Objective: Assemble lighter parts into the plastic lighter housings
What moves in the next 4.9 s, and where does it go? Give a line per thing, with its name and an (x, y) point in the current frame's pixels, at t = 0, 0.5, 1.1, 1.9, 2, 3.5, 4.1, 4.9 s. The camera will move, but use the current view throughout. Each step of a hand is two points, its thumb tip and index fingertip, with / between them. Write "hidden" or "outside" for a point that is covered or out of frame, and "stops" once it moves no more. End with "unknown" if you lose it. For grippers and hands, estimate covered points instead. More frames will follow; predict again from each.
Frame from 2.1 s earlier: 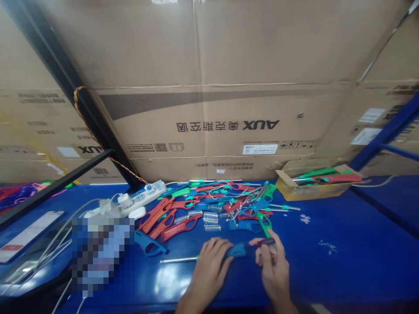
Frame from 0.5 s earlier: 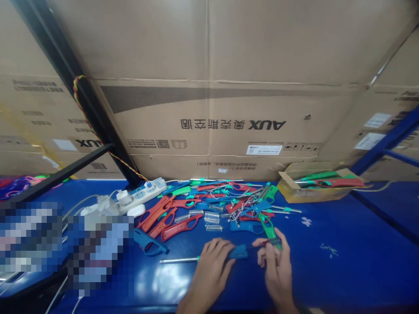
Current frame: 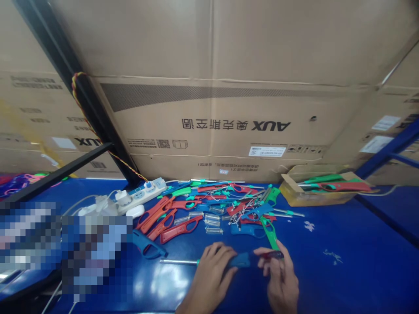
right hand: (273, 256)/(274, 238) (271, 253)/(283, 238) (260, 263)/(264, 249) (271, 263)/(266, 248) (270, 262)/(266, 249) (271, 260)/(272, 248) (269, 257)/(271, 243) (265, 261)/(266, 249)

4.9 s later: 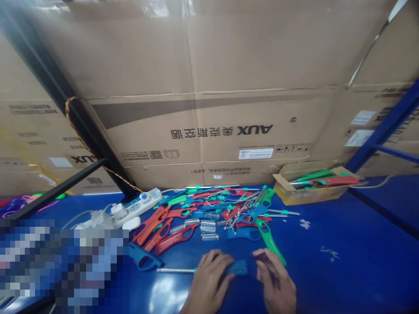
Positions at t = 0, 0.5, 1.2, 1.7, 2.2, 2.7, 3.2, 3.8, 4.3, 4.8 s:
small dark red lighter part: (262, 257) (259, 254) (258, 252) (258, 256) (255, 251) (254, 254) (257, 256) (257, 253) (258, 250) (266, 253)
right hand: (260, 263)/(261, 251) (257, 257)/(257, 248) (254, 254)/(255, 248) (255, 256)/(253, 251) (258, 256)/(253, 245) (258, 256)/(254, 246) (254, 256)/(256, 246) (260, 258)/(258, 245) (261, 256)/(258, 244) (267, 258)/(269, 246)

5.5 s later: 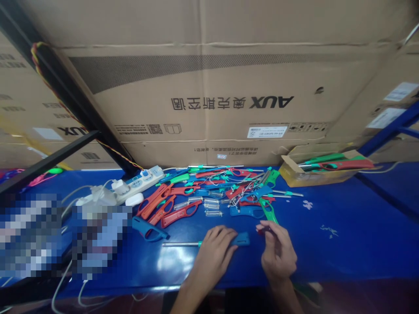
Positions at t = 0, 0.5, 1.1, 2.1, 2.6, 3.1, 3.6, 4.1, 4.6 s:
blue long-nozzle lighter: (230, 240) (231, 240) (232, 240) (231, 240) (231, 239) (231, 239) (231, 241) (229, 241) (226, 219)
small dark red lighter part: (265, 229) (274, 234) (270, 235) (262, 234) (261, 231) (264, 231) (256, 230) hidden hidden
left hand: (236, 246)/(241, 236) (237, 246)/(240, 237) (237, 246)/(240, 236) (237, 246)/(241, 235) (236, 245)/(240, 235) (236, 246)/(240, 235) (237, 246)/(239, 235) (238, 247)/(239, 235) (235, 224)/(234, 213)
right hand: (266, 233)/(268, 224) (278, 239)/(285, 229) (272, 240)/(278, 231) (264, 238)/(262, 228) (262, 234)/(261, 225) (255, 227)/(259, 221) (251, 232)/(249, 224) (249, 230)/(251, 215) (234, 223)/(233, 209)

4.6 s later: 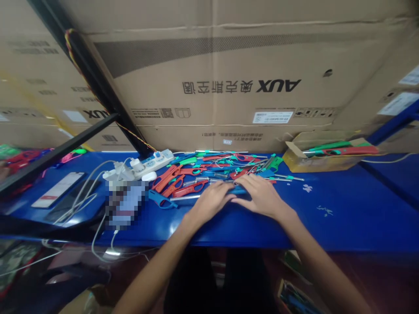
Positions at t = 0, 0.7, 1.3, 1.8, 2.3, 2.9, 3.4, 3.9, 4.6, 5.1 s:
blue long-nozzle lighter: (229, 191) (226, 174) (244, 165) (247, 162) (250, 158) (315, 134) (332, 142) (351, 151) stops
left hand: (236, 198)/(236, 189) (224, 176)/(224, 171) (236, 187)/(242, 187) (239, 191)/(243, 192) (238, 191)/(243, 192) (235, 186)/(238, 187) (234, 186)/(237, 187) (237, 188)/(240, 189) (228, 180)/(230, 179) (199, 166)/(198, 161)
right hand: (236, 196)/(235, 185) (232, 178)/(238, 176) (247, 167)/(251, 168) (250, 164)/(253, 165) (249, 160)/(252, 164) (317, 140)/(323, 143) unknown

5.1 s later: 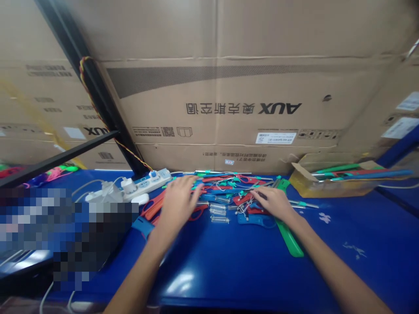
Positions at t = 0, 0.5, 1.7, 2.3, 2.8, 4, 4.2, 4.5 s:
red lighter housing: (217, 180) (217, 180) (217, 180) (217, 180) (241, 185) (242, 237) stops
right hand: (253, 191)/(251, 194) (252, 192)/(250, 195) (247, 196)/(246, 199) (243, 200)/(243, 205) (245, 193)/(242, 189) (235, 227)/(239, 222) (238, 225)/(239, 217) (244, 215)/(242, 206)

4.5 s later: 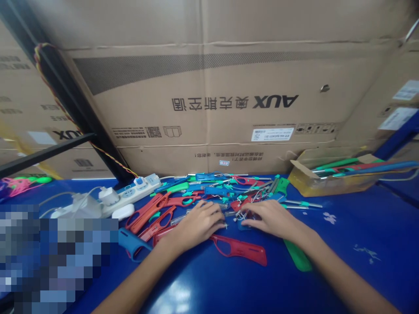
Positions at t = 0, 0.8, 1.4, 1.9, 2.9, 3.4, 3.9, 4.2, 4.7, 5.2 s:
metal nozzle tube with green collar and wires: hidden hidden hidden (257, 191) (237, 199) (221, 182) (242, 198) (245, 196) (251, 195) (217, 202)
left hand: (227, 225)/(225, 223) (231, 224)/(234, 208) (219, 209)/(222, 206) (221, 209)/(222, 206) (223, 207)/(224, 187) (217, 203)/(222, 207) (233, 221)/(222, 221) (241, 233)/(228, 222) (240, 230)/(229, 223) (242, 239)/(246, 215)
right hand: (243, 222)/(241, 212) (246, 212)/(241, 211) (268, 190)/(258, 186) (266, 189)/(258, 186) (262, 202)/(248, 196) (252, 203)/(248, 184) (231, 221)/(226, 224) (232, 216)/(230, 222) (235, 213)/(234, 218) (233, 229)/(235, 239)

